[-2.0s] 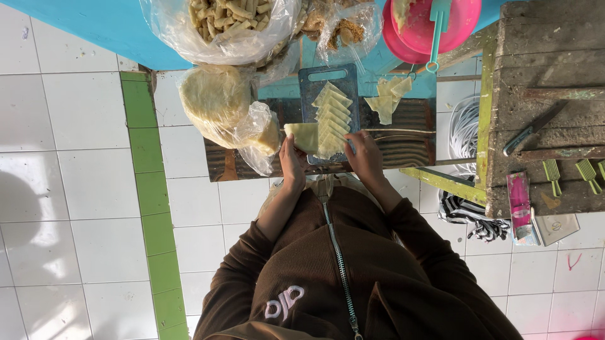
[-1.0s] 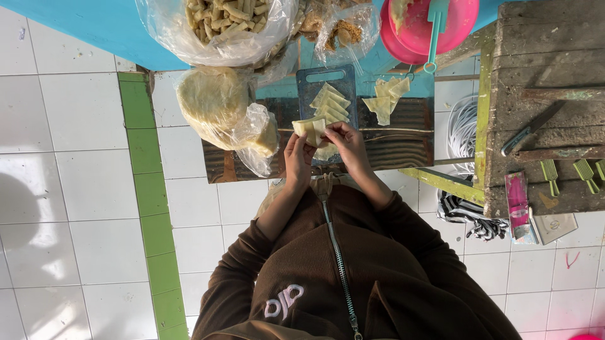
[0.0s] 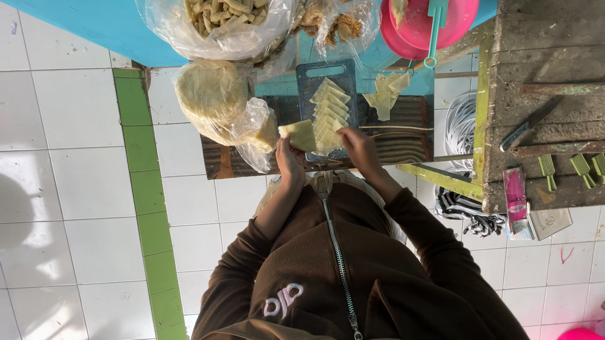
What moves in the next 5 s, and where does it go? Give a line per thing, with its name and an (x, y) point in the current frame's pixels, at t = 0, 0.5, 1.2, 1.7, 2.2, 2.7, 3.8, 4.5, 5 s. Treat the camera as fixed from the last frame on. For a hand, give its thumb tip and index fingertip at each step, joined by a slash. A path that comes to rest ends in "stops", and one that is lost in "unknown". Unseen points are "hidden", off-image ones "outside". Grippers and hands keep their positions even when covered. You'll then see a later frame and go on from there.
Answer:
teal plastic spatula: (436, 25) (436, 25) (436, 25) (436, 25) (436, 25) (433, 26) (415, 21) (403, 22) (437, 14)
stack of triangular pastry wrappers: (299, 135) (295, 139) (321, 142) (370, 119) (382, 96) stops
left hand: (286, 134)/(290, 131) (282, 137)/(287, 136) (313, 135)/(317, 134) (322, 123)/(318, 114) (289, 131)/(286, 124) (296, 135)/(291, 133) stops
right hand: (341, 137)/(340, 131) (332, 157)/(327, 149) (339, 138)/(337, 132) (369, 115)/(371, 110) (399, 103)/(407, 94) (416, 49)/(437, 40) (412, 42)/(412, 31) (387, 58)/(402, 39) (439, 37)/(440, 25)

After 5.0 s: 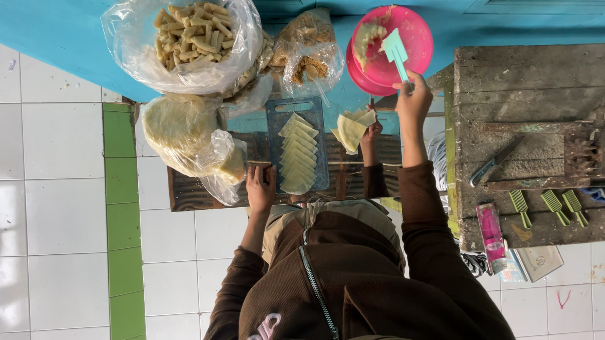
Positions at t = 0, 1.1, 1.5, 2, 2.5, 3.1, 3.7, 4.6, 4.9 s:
teal plastic spatula: (399, 60) (328, 167) (327, 167) (330, 159) (327, 156) (322, 158) (324, 145) (324, 128) (323, 120)
left hand: (273, 168)/(268, 167) (293, 172)/(274, 150) (294, 170)/(277, 149) (294, 171)/(288, 157) stops
right hand: (407, 81)/(408, 70) (357, 176)/(349, 167) (356, 173)/(348, 165) (358, 164)/(351, 155) (359, 165)/(352, 156) (353, 159)/(344, 151) (353, 146)/(346, 138) (354, 127)/(345, 121) (353, 119)/(344, 114)

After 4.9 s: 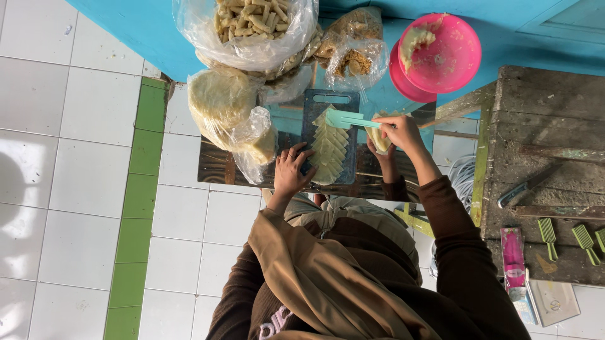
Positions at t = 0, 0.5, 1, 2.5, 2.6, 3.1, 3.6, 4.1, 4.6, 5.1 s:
teal plastic spatula: (354, 121) (353, 111) (366, 102) (347, 149) (347, 146) (349, 129) (350, 117) (355, 106) (347, 119) (361, 109)
right hand: (382, 126)/(374, 120) (380, 114)/(372, 109) (389, 115)/(385, 104) (375, 160)/(367, 151) (374, 157)/(367, 147) (376, 142)/(371, 131) (378, 123)/(371, 116) (381, 117)/(375, 107) (373, 129)/(368, 120) (386, 122)/(382, 113)

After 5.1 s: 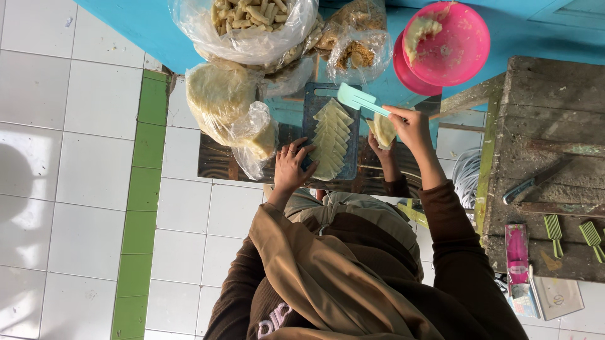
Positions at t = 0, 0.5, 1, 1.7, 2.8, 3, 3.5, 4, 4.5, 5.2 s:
teal plastic spatula: (364, 102) (360, 99) (358, 100) (350, 114) (363, 112) (360, 119) (352, 161) (353, 153) (357, 140) (357, 124)
right hand: (390, 115)/(386, 106) (383, 114)/(379, 104) (382, 117)/(378, 107) (374, 128)/(369, 118) (384, 133)/(380, 122) (386, 141)/(382, 130) (381, 175)/(375, 164) (381, 166)/(375, 156) (383, 154)/(378, 144) (386, 141)/(380, 129)

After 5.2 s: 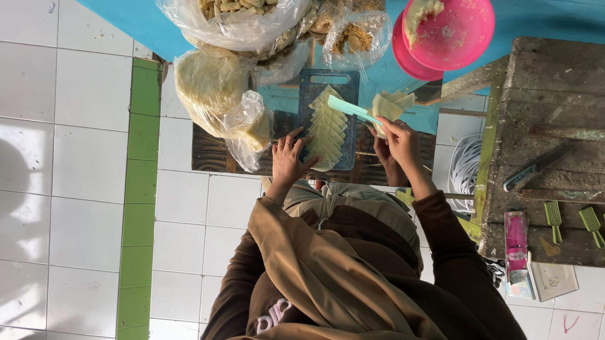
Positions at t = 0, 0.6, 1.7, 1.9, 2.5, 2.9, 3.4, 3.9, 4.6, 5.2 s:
teal plastic spatula: (355, 110) (343, 140) (341, 124) (341, 117) (342, 102) (353, 87) (421, 64) (343, 151) (342, 153) (342, 156)
left hand: (320, 159)/(309, 137) (314, 153)/(311, 137) (311, 154)/(308, 139) (311, 154)/(307, 139) (312, 155)/(308, 140) (312, 155)/(308, 141) (307, 153)/(308, 141) (312, 157)/(307, 141) stops
right hand: (385, 128)/(379, 116) (379, 153)/(370, 143) (375, 141)/(363, 129) (375, 133)/(364, 122) (374, 120)/(366, 109) (384, 114)/(377, 100) (435, 103)/(432, 94) (374, 159)/(365, 152) (373, 164)/(365, 156) (374, 168)/(366, 159)

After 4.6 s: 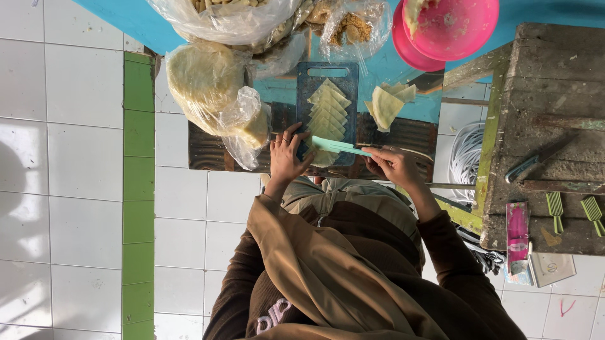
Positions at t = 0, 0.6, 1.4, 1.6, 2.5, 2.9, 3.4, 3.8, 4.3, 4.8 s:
teal plastic spatula: (342, 147) (342, 151) (348, 140) (347, 148) (441, 45) stops
left hand: (313, 154)/(307, 133) (314, 153)/(306, 132) (314, 151)/(308, 131) (314, 152)/(308, 131) (289, 195)/(292, 173) (200, 269)/(190, 216) outside (294, 141)/(290, 137) (306, 149)/(299, 141) (311, 149)/(305, 145)
right hand: (373, 157)/(365, 149) (374, 161)/(366, 152) (384, 156)/(373, 146) (383, 161)/(372, 151) (445, 69)/(452, 54) (448, 82)/(473, 69) (409, 81)/(439, 63) (367, 135)/(376, 124) (372, 138)/(378, 135) (379, 136)/(383, 135)

